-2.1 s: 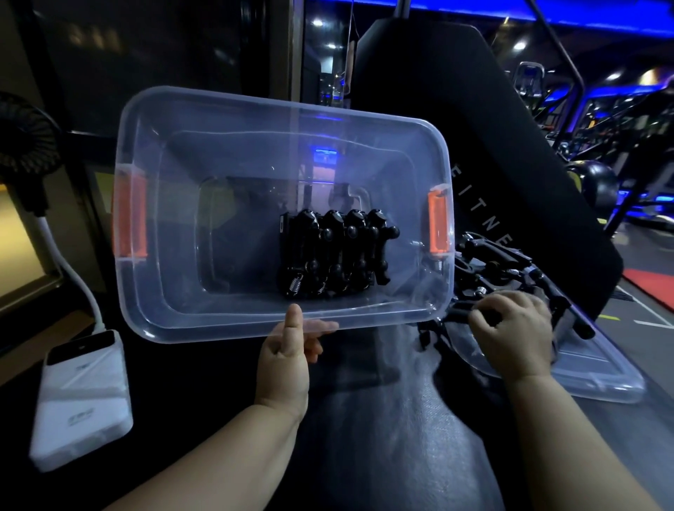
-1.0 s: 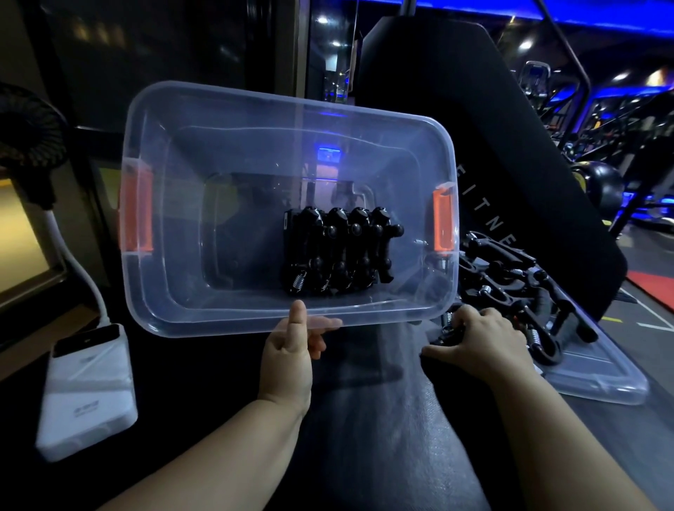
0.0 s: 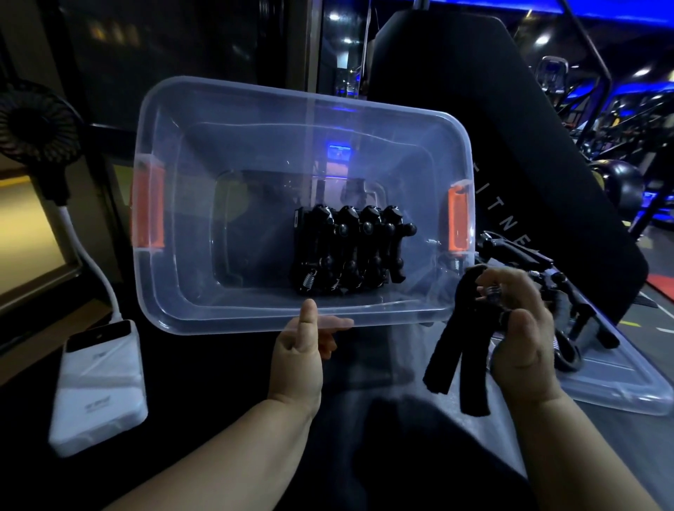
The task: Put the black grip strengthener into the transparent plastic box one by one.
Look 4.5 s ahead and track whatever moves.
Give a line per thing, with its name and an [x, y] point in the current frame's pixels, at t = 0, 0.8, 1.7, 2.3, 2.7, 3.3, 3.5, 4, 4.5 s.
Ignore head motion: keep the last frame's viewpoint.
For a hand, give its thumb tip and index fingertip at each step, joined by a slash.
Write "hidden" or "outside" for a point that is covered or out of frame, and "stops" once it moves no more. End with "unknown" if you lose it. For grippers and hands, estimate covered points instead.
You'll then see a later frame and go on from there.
black grip strengthener: [471, 332] [384, 353] [321, 230] [300, 247] stops
left hand: [305, 300]/[350, 325] [306, 301]/[347, 324] [310, 306]/[335, 322] [313, 303]/[323, 327] [310, 304]/[316, 332] [306, 299]/[323, 324] [304, 299]/[332, 321] [303, 303]/[343, 323] [308, 302]/[347, 325]
right hand: [520, 293]/[477, 276] [367, 351]/[369, 316] [295, 224]/[309, 213] [272, 258]/[287, 226] [283, 259]/[294, 221] [292, 241]/[310, 197] [333, 242]/[354, 224] [435, 285]/[471, 265] [485, 272]/[460, 298]

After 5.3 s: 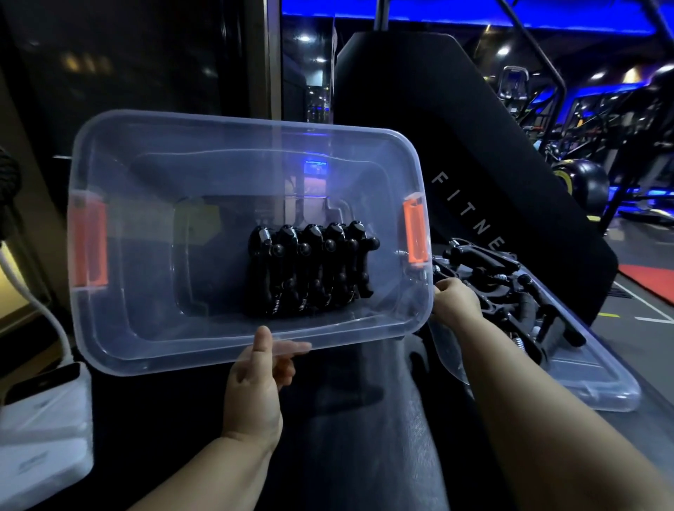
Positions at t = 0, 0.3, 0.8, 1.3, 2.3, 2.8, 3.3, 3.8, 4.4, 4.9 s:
black grip strengthener: [447, 290] [445, 291] [446, 300] [462, 310] [454, 335] [462, 339] [479, 331] [414, 393] [360, 384] [360, 378]
right hand: [427, 289]/[430, 303] [426, 299]/[426, 301] [454, 290]/[457, 288] [487, 289]/[487, 283] [456, 319]/[472, 314] [472, 341]/[461, 311] [490, 315]/[493, 305] [390, 368]/[379, 342] [364, 340]/[348, 320] [361, 350]/[339, 302]

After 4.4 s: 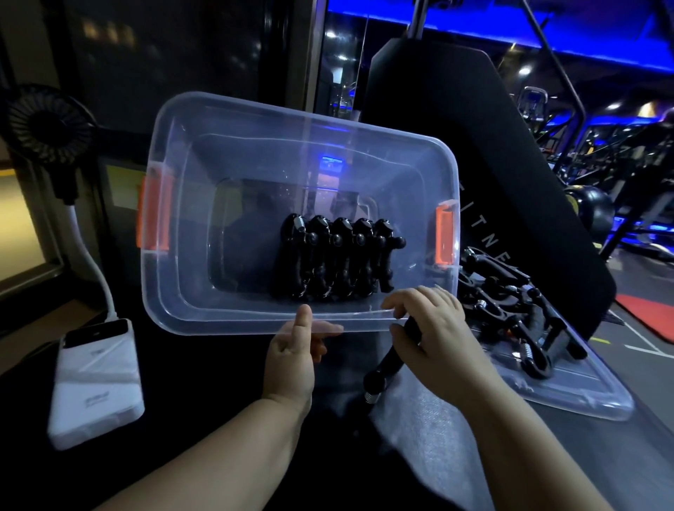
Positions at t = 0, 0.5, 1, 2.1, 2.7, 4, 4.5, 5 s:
black grip strengthener: [392, 363] [396, 357] [380, 354] [305, 249] [272, 256] stops
left hand: [300, 307]/[336, 328] [299, 306]/[337, 328] [300, 307]/[325, 323] [247, 314]/[296, 327] [239, 309]/[284, 328] [257, 304]/[295, 328] [317, 307]/[322, 324] [327, 315]/[325, 322]
right hand: [397, 325]/[385, 306] [395, 334]/[384, 287] [366, 336]/[367, 319] [294, 222]/[303, 229] [265, 236]/[286, 221] [258, 277]/[275, 205] [335, 262]/[359, 231] [459, 303]/[480, 294]

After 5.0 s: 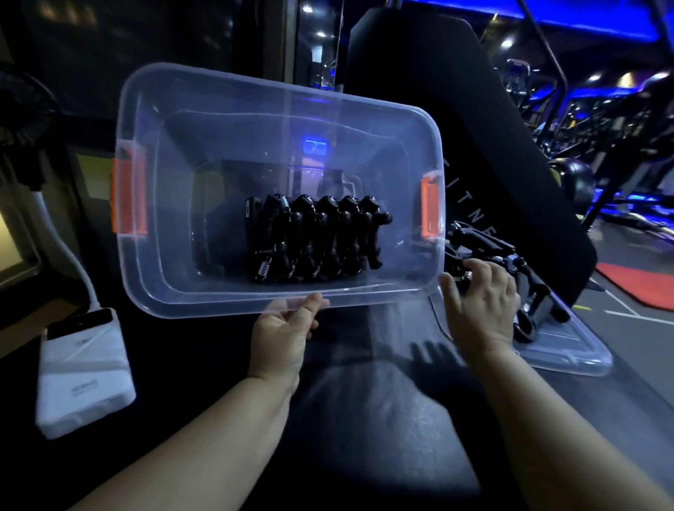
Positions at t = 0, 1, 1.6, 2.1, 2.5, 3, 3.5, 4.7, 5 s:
black grip strengthener: hidden [485, 302] [461, 295] [471, 289] [476, 289] [484, 280] [482, 285] [408, 322] [394, 322]
right hand: [447, 274]/[467, 264] [467, 305]/[495, 285] [445, 301]/[464, 282] [458, 285]/[468, 291] [466, 282]/[470, 292] [464, 309]/[473, 281] [485, 282]/[493, 282] [425, 263]/[421, 283] [392, 274]/[420, 286]

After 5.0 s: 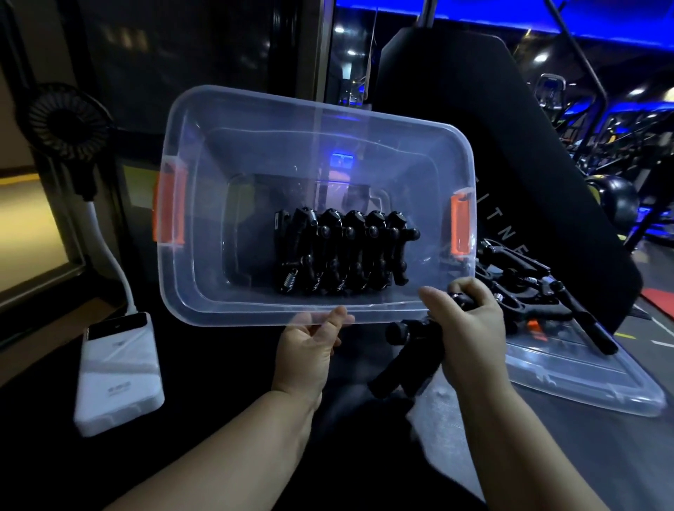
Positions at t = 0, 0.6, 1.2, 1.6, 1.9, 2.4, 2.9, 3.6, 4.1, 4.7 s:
black grip strengthener: [420, 342] [406, 337] [415, 346] [401, 326] [363, 241] [280, 250] [271, 246] stops
left hand: [342, 305]/[340, 315] [307, 300]/[336, 318] [308, 299]/[317, 316] [285, 299]/[311, 312] [262, 303]/[307, 315] [264, 304]/[298, 307] [269, 310]/[302, 310] [264, 300]/[301, 319] [266, 292]/[296, 315] [335, 300]/[353, 316]
right hand: [420, 293]/[449, 307] [391, 290]/[415, 282] [410, 322]/[408, 267] [405, 325]/[394, 262] [369, 233]/[374, 187] [284, 251]/[276, 204] [264, 244]/[270, 213] [257, 278]/[253, 246] [259, 250]/[260, 224] [408, 263]/[417, 260]

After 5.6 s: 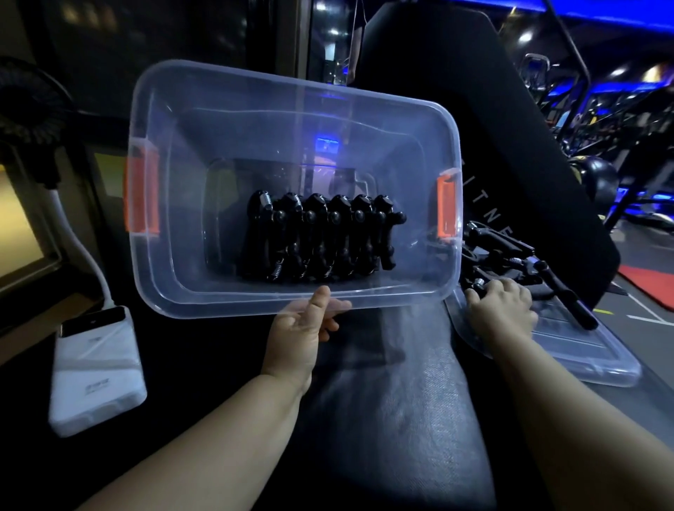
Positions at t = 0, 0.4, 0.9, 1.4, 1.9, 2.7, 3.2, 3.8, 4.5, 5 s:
black grip strengthener: [500, 288] [472, 301] [486, 285] [498, 305] [471, 320] [441, 334] [425, 347] [400, 342] [378, 267] [292, 237]
left hand: [323, 286]/[346, 305] [323, 287]/[346, 305] [322, 287]/[346, 305] [323, 286]/[347, 305] [322, 288]/[346, 306] [322, 288]/[347, 306] [322, 287]/[346, 305] [327, 289]/[326, 305] [290, 292]/[291, 305] [209, 289]/[235, 308]
right hand: [470, 286]/[489, 285] [445, 298]/[460, 299] [480, 268]/[488, 279] [554, 268]/[538, 295] [498, 277]/[501, 300] [460, 293]/[450, 290] [418, 345]/[427, 314] [399, 327]/[415, 319] [395, 261]/[396, 247] [289, 234]/[303, 227]

